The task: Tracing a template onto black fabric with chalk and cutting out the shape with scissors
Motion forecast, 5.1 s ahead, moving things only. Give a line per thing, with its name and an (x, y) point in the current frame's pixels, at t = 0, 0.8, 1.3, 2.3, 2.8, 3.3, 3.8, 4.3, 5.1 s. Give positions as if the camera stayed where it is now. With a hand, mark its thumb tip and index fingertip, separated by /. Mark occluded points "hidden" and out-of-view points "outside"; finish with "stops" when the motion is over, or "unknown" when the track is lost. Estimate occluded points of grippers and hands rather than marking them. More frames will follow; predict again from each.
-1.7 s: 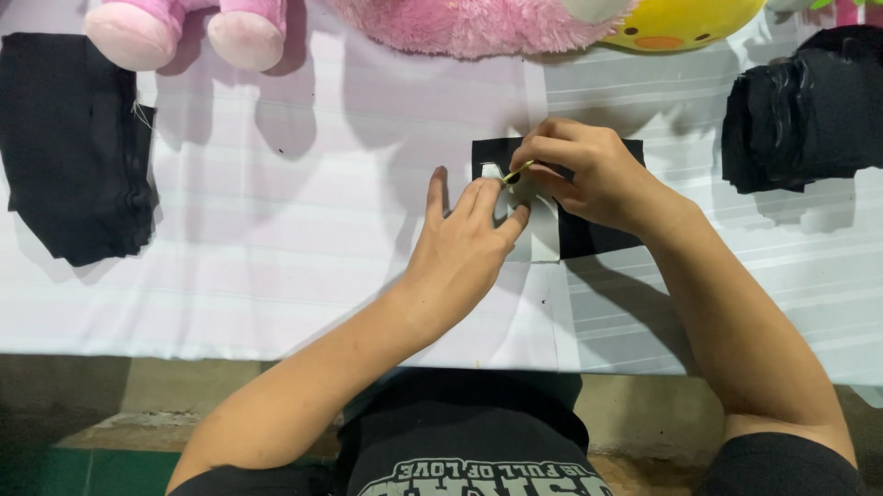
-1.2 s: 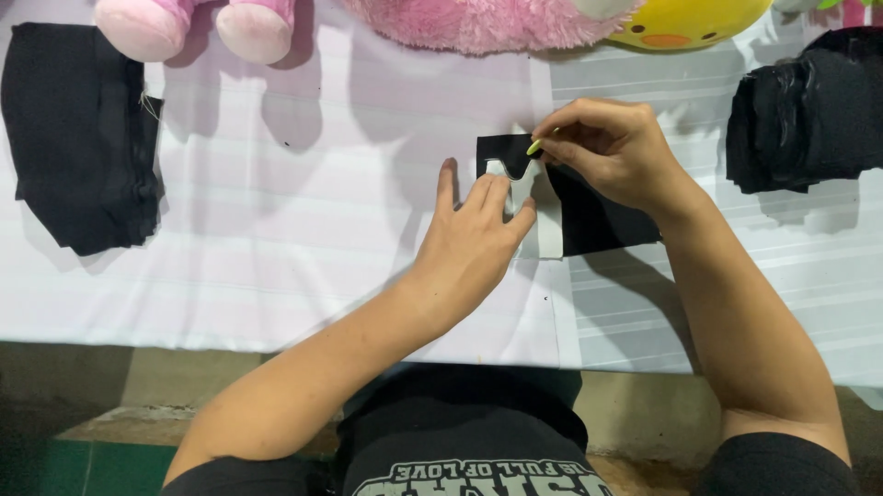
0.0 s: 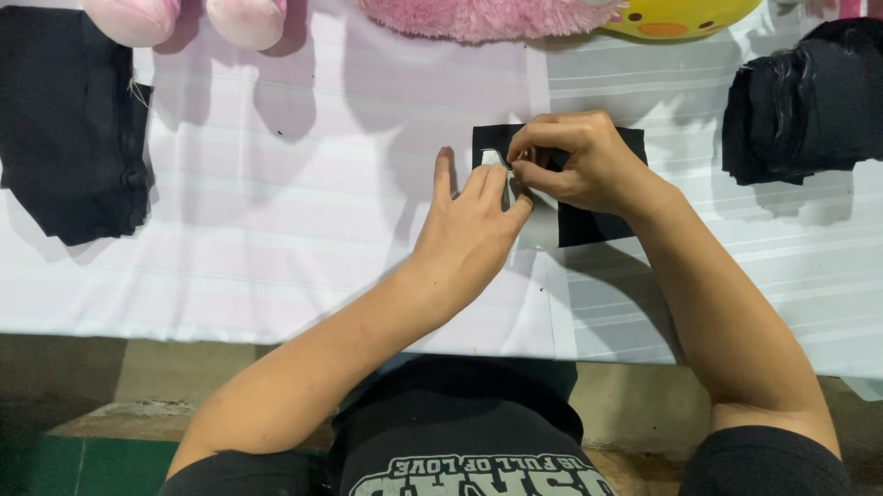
round yellow-green chalk: (513, 169) (523, 158) (532, 144) (507, 163) (528, 145) (564, 94) (601, 109) (602, 146) (594, 152)
white tank-top-shaped template: (528, 204) (528, 204) (528, 204) (528, 204) (528, 204) (528, 204) (528, 204) (529, 201) (505, 218)
left hand: (500, 224)/(519, 206) (497, 227)/(520, 203) (495, 227)/(522, 203) (498, 228)/(517, 210) (486, 220)/(525, 187) (493, 208)/(510, 209) (501, 225)/(518, 181) (508, 233)/(516, 181) (484, 255)/(494, 202)
right hand: (514, 162)/(510, 161) (521, 153)/(517, 145) (535, 131)/(530, 126) (509, 160)/(510, 154) (527, 133)/(533, 132) (567, 87)/(568, 84) (603, 99)/(611, 105) (608, 150)/(598, 129) (604, 156)/(592, 135)

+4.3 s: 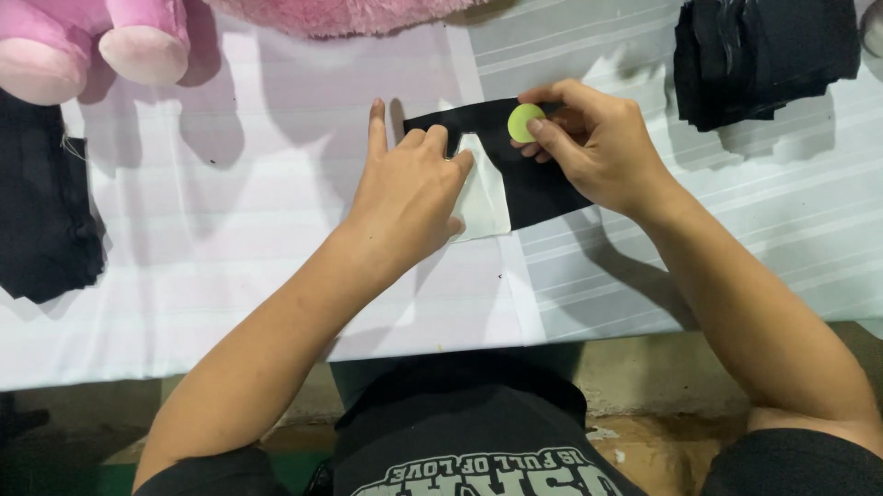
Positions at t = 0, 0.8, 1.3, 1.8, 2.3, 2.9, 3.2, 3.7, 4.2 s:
round yellow-green chalk: (526, 123) (524, 129) (521, 126) (518, 128) (516, 129) (514, 128) (504, 118) (476, 144) (478, 145)
white tank-top-shaped template: (473, 190) (443, 213) (432, 239) (413, 196) (452, 200) stops
left hand: (456, 226)/(454, 172) (428, 255)/(427, 199) (417, 294)/(409, 237) (396, 231)/(403, 212) (450, 241)/(454, 226) (437, 252)/(441, 230) (415, 221)/(419, 153) (428, 247)/(410, 127) (422, 252)/(403, 128)
right hand: (532, 126)/(518, 105) (534, 132)/(518, 112) (534, 129)/(517, 102) (520, 128)/(506, 107) (522, 127)/(505, 105) (516, 138)/(500, 127) (497, 173)/(493, 120) (481, 236)/(464, 148) (490, 234)/(469, 146)

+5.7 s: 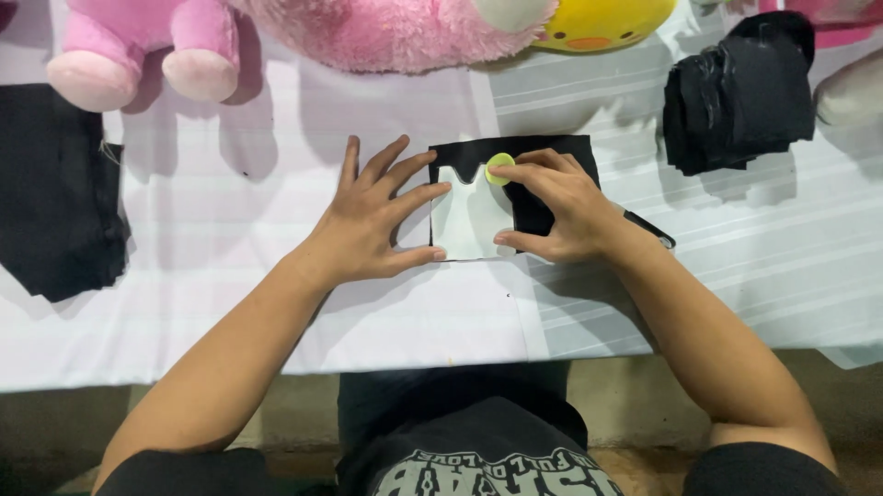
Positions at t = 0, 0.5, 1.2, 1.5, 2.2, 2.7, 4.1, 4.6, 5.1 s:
round yellow-green chalk: (499, 169) (506, 163) (500, 214) outside (486, 153) (482, 159) (505, 142) (502, 142) (477, 166)
white tank-top-shaped template: (472, 218) (459, 229) (459, 229) (459, 229) (464, 228) (463, 225) (458, 211) stops
left hand: (445, 258)/(450, 188) (424, 256)/(425, 197) (287, 13)/outside unknown
right hand: (498, 241)/(493, 172) (504, 207)/(497, 164) (502, 248)/(497, 218) (764, 307)/(833, 230) (481, 198)/(479, 157) (477, 227)/(471, 160) (499, 187)/(494, 144) (496, 187)/(492, 147) (475, 239)/(467, 164)

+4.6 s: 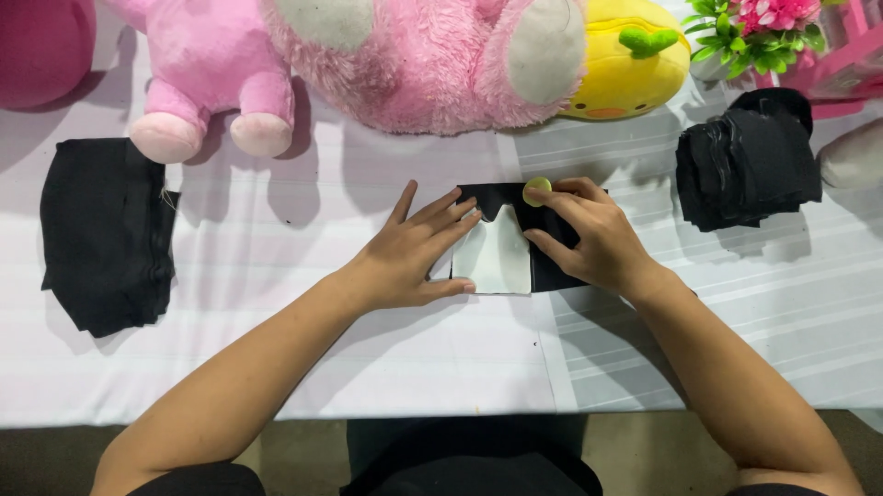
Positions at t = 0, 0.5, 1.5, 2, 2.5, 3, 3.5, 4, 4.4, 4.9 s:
round yellow-green chalk: (537, 190) (513, 212) (511, 213) (522, 208) stops
left hand: (473, 286)/(480, 210) (469, 304)/(471, 191) (462, 285)/(471, 216) (462, 285)/(469, 219) (466, 292)/(468, 217) (466, 291)/(469, 216) (466, 288)/(468, 215) (465, 288)/(468, 216) (465, 287)/(469, 214) (467, 290)/(472, 221)
right hand: (529, 232)/(527, 195) (510, 282)/(504, 209) (509, 285)/(504, 212) (516, 278)/(515, 207) (516, 290)/(513, 209) (516, 290)/(511, 207) (515, 292)/(511, 208) (517, 275)/(516, 207) stops

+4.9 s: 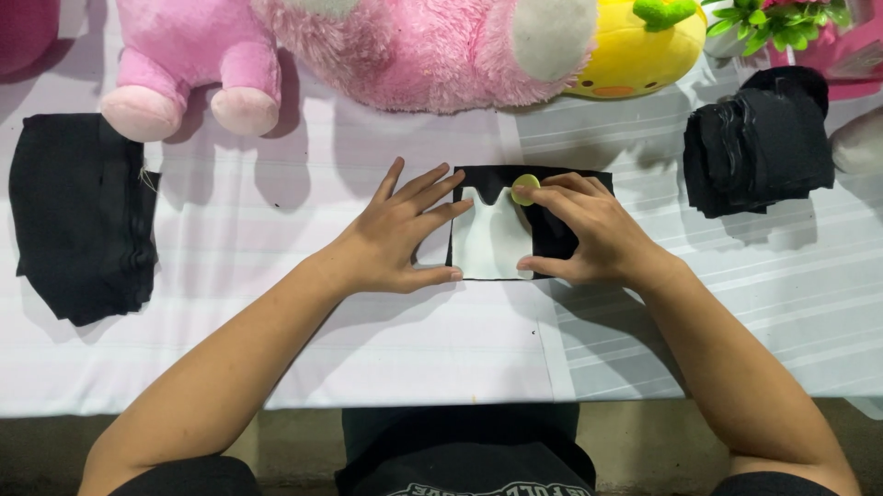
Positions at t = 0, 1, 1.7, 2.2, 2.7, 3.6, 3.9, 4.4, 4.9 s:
round yellow-green chalk: (526, 189) (521, 191) (521, 190) (523, 189) (524, 188) (552, 177) (552, 178) (552, 178) (529, 190)
left hand: (465, 278)/(470, 206) (465, 277)/(473, 214) (462, 258)/(472, 213) (466, 256)/(471, 217) (489, 247)/(496, 229) (503, 264)/(503, 230) stops
right hand: (519, 265)/(518, 195) (518, 264)/(514, 195) (518, 263)/(511, 193) (518, 263)/(513, 191) (521, 266)/(514, 189) (546, 239)/(543, 181) (548, 238)/(544, 180) (547, 239)/(545, 182) (522, 249)/(521, 191)

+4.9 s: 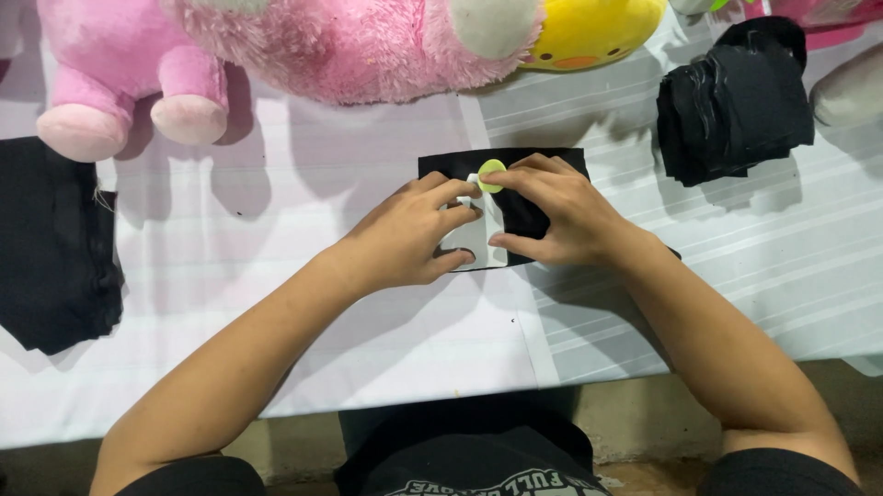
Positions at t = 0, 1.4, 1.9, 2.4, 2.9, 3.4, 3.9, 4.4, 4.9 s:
left hand: (468, 257)/(473, 221) (425, 253)/(423, 180) (425, 277)/(418, 187) (430, 275)/(430, 189) (431, 272)/(430, 194) (432, 264)/(430, 193) (438, 230)/(431, 189) (439, 227)/(438, 211) (470, 235)/(450, 218)
right hand: (490, 237)/(482, 178) (483, 256)/(472, 171) (483, 256)/(472, 171) (486, 257)/(474, 172) (484, 256)/(473, 170) (483, 255)/(473, 170) (483, 255)/(471, 172) (483, 255)/(470, 172) (485, 237)/(478, 169)

